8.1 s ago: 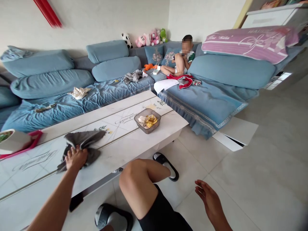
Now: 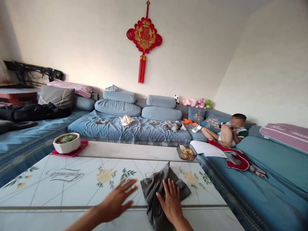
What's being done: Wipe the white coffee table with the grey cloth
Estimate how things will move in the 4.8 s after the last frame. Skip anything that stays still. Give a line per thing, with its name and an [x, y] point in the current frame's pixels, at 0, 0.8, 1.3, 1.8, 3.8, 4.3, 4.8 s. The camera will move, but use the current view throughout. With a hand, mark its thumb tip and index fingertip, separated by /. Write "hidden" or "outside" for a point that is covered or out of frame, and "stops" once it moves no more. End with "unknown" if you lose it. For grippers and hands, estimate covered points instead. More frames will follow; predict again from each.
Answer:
grey cloth: [164, 194] [161, 158] [143, 153] [110, 150] [170, 176] [123, 214] [112, 180]
left hand: [131, 202]/[139, 187] [75, 186]/[81, 172] [75, 189]/[79, 172] [77, 188]/[80, 170] [73, 183]/[78, 173] stops
right hand: [159, 189]/[164, 178] [160, 152]/[160, 152] [139, 153]/[140, 152] [104, 149]/[107, 146] [160, 171]/[160, 168] [122, 225]/[117, 211] [107, 181]/[108, 176]

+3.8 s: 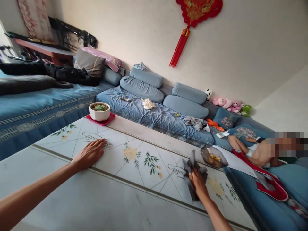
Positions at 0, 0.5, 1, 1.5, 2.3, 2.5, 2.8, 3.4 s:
grey cloth: [194, 176] [145, 196] [135, 160] [161, 141] [162, 143] [156, 153] [156, 145] [149, 144]
right hand: [184, 168]/[182, 164] [144, 205]/[140, 191] [131, 159]/[132, 154] [153, 138]/[156, 135] [156, 140]/[156, 138] [152, 147]/[152, 144] [151, 141]/[151, 138] [144, 141]/[143, 138]

